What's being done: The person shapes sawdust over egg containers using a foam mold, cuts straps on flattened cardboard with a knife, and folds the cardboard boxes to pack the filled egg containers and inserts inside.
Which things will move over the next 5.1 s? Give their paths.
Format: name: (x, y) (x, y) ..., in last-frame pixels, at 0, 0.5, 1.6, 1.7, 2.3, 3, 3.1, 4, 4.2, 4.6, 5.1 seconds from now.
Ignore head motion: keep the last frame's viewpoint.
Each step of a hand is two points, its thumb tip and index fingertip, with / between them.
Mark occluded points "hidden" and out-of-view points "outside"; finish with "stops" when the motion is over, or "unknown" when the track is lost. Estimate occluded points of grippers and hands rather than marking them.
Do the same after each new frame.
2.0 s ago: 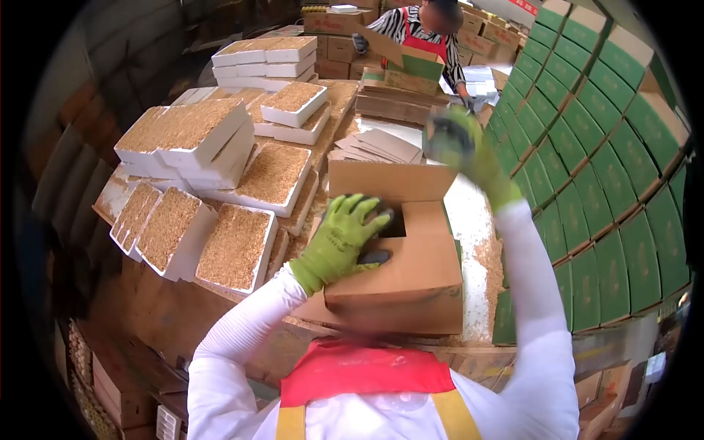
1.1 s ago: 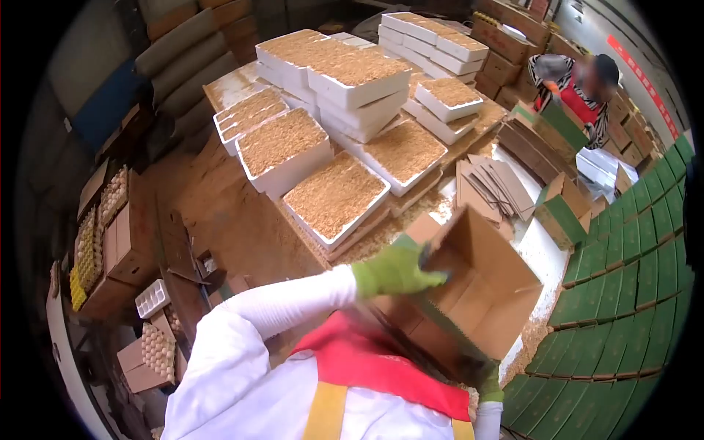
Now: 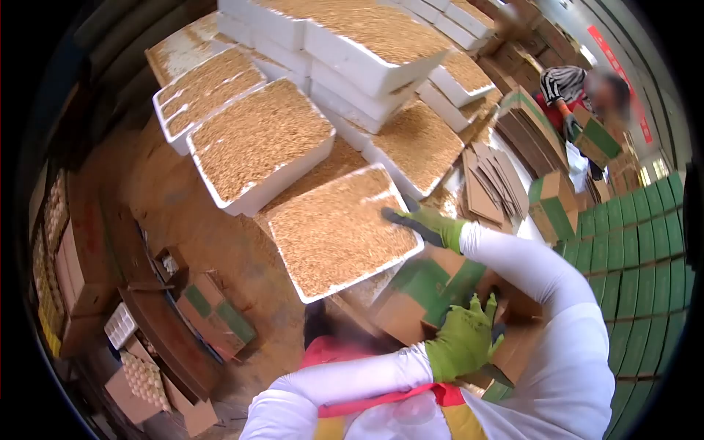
green and brown cardboard box: (495, 324) (490, 348) (499, 317) stops
foam tray filled with sawdust: (343, 231) (570, 274) (492, 319) (491, 320) (498, 322) stops
cardboard insert sheet: hidden hidden (503, 202) (503, 202) (494, 218) (503, 216) (504, 216) (546, 324) (550, 320) (515, 332) (515, 332)
left hand: (500, 326)/(488, 293) (480, 315)/(494, 290) (488, 233)/(489, 214) (483, 225)/(490, 203) (479, 211)/(481, 205) (491, 194)/(486, 185) (493, 201)/(489, 189) (529, 272)/(559, 262) (448, 288)/(450, 264) (306, 425)/(301, 421) (252, 385)/(248, 382)
right hand: (386, 219)/(388, 191) (617, 294)/(588, 270) (517, 345)/(520, 355) (515, 343)/(518, 351) (546, 393)/(549, 387) (427, 435)/(424, 437) (416, 433)/(414, 433) (559, 361)/(563, 352) (551, 355)/(552, 339) (540, 345)/(552, 320) (517, 372)/(531, 336)

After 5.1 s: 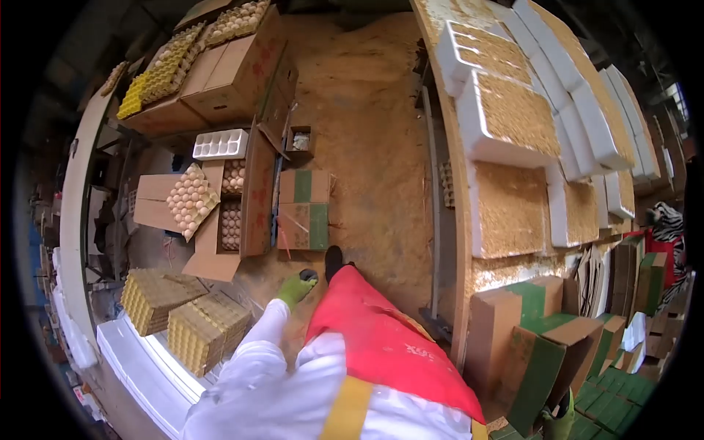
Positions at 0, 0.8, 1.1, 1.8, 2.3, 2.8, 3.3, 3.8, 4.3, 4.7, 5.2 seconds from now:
cardboard insert sheet: (572, 330) (572, 330) (572, 330) (572, 330) (572, 330) (572, 330) (572, 330) (572, 330) (572, 330) (550, 365) (586, 361)
small cardboard box of leaflets: (299, 141) (299, 141) (301, 141) (390, 158) (401, 410) outside (497, 430) stops
colorful leaflet packet: hidden hidden hidden hidden hidden hidden hidden hidden hidden outside (584, 408)
left hand: (314, 280)/(309, 274) (292, 307)/(293, 311) (303, 292)/(305, 297) (342, 153)/(346, 135) (405, 313)/(398, 324) (449, 361)/(452, 360) (523, 291)/(514, 293) (510, 257)/(503, 263) (581, 371)/(603, 363) (578, 368)/(587, 376) (611, 376)/(617, 379)
right hand: (544, 409)/(567, 389) (315, 167)/(313, 160) (310, 159)/(310, 158) (383, 203)/(383, 197) (346, 433)/(361, 428) outside (463, 430)/(467, 428) (474, 414)/(478, 408) (507, 429)/(510, 430) outside/(498, 438) (554, 427)/(567, 421)

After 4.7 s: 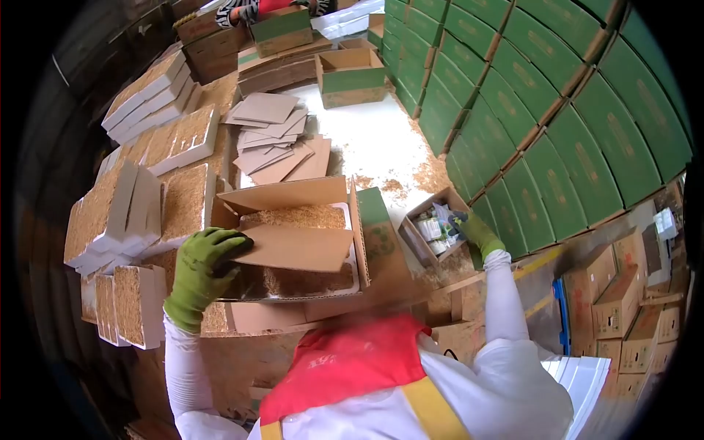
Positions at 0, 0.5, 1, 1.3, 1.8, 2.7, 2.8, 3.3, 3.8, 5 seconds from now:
green and brown cardboard box: (292, 242) (292, 242) (292, 242) (296, 244) (284, 238) (379, 139) stops
cardboard insert sheet: (292, 247) (281, 182) (307, 236) (380, 140) stops
small cardboard box of leaflets: (437, 229) (437, 229) (437, 229) (437, 229) (437, 229) (437, 229) (437, 229) (437, 229) (421, 201) (427, 182)
colorful leaflet packet: (444, 217) (265, 248) hidden hidden hidden hidden hidden hidden hidden hidden
left hand: (236, 269)/(244, 241) (204, 232)/(206, 209) (252, 299)/(261, 259) (223, 273)/(215, 247) (245, 252)/(244, 240) (235, 255)/(221, 242) (235, 296)/(224, 285) (230, 284)/(212, 267) (409, 237)/(409, 229) (423, 210)/(423, 201)
right hand: (451, 220)/(451, 219) (350, 237)/(333, 221) (322, 268)/(300, 250) (357, 244)/(360, 219) (335, 239)/(344, 205) (455, 156)/(450, 155) (416, 239)/(420, 222) (427, 259)/(446, 234) (450, 215)/(451, 198) (425, 171)/(425, 159)

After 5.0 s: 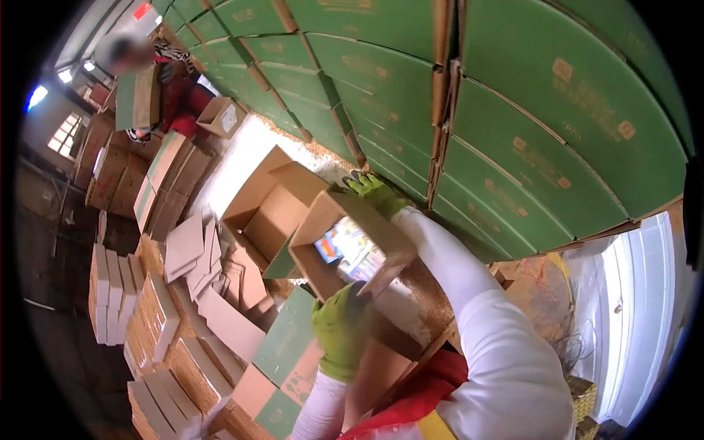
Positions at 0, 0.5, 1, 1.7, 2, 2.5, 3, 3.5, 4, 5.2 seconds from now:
small cardboard box of leaflets: (350, 247) (342, 251) (383, 231) (398, 226) stops
stack of flattened cardboard boxes: (303, 368) (303, 368) (303, 368) (303, 368) (303, 368) (321, 369) (295, 354) (285, 335) (283, 335) (274, 348)
left hand: (364, 297)/(356, 287) (350, 302)/(341, 289) (393, 274)/(388, 264) (297, 342)/(291, 321) (251, 436)/(243, 428) outside/(292, 430) (272, 423)/(274, 410) (253, 413)/(265, 401) (248, 412)/(261, 401) (250, 407)/(257, 394)
right hand: (356, 198)/(346, 184) (422, 285)/(425, 258) (427, 312)/(432, 283) (421, 330)/(419, 308) (431, 310)/(427, 300) (432, 312)/(428, 304) (382, 315)/(377, 297) (344, 367)/(348, 348) (364, 286)/(349, 280) outside/(295, 419)

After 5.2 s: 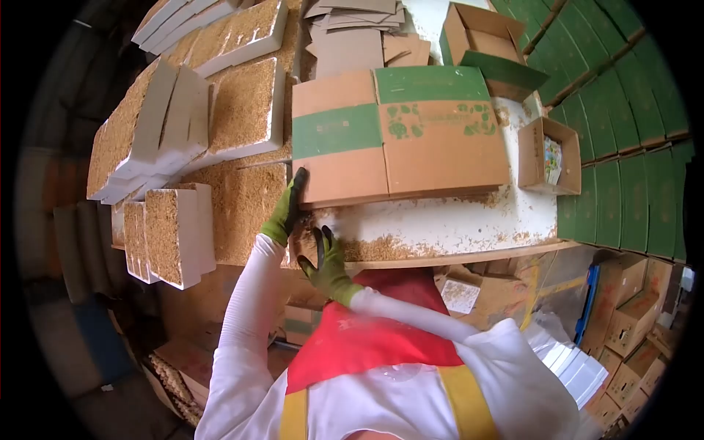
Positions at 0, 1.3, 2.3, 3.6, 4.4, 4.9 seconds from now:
stack of flattened cardboard boxes: (396, 137) (402, 178) (329, 185) stops
green and brown cardboard box: hidden (401, 171) (384, 140) (381, 163) (432, 129) (409, 170)
left hand: (302, 172)/(307, 168) (307, 233)/(298, 217) (375, 228)/(355, 161) (376, 190)/(355, 118) (303, 232)/(293, 166) (341, 214)/(324, 210)
right hand: (305, 254)/(320, 224) (506, 207)/(516, 192) (431, 55)/(421, 34) (440, 52)/(413, 19) (491, 211)/(492, 168) (462, 139)/(473, 76)

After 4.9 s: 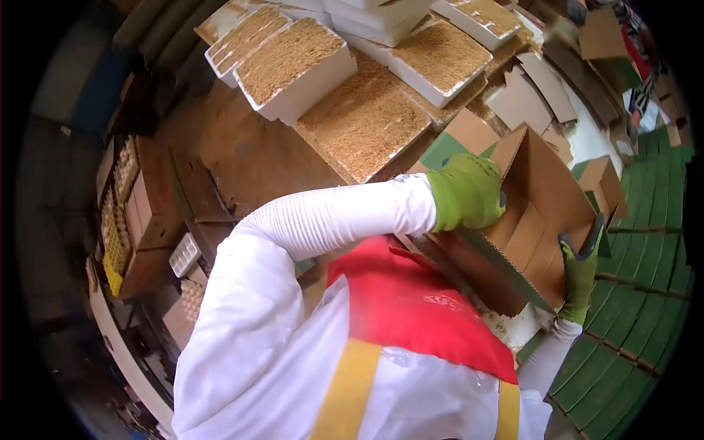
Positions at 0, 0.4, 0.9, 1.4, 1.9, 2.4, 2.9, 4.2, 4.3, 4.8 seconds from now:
foam tray filled with sawdust: (442, 57) (442, 57) (442, 57) (442, 57) (444, 61) (462, 65) (578, 180) (519, 232) stops
cardboard insert sheet: (517, 104) (517, 104) (517, 104) (517, 104) (517, 104) (517, 104) (517, 104) (526, 109) (525, 109) (522, 82)
left hand: (500, 203)/(480, 187) (519, 258)/(535, 226) (514, 337)/(559, 307) (507, 187)/(500, 151) (504, 182)/(495, 138) (502, 187)/(497, 135) (491, 184)/(491, 150) (507, 120)/(496, 99) (506, 110)/(496, 97) (475, 71)/(476, 56)
right hand: (564, 236)/(600, 214) (562, 246)/(599, 220) (561, 244)/(603, 218) (607, 182)/(619, 163) (485, 63)/(489, 65) (495, 59)/(498, 61) (635, 218)/(613, 205) (526, 218)/(543, 188) (568, 243)/(589, 223) (570, 308)/(573, 309)

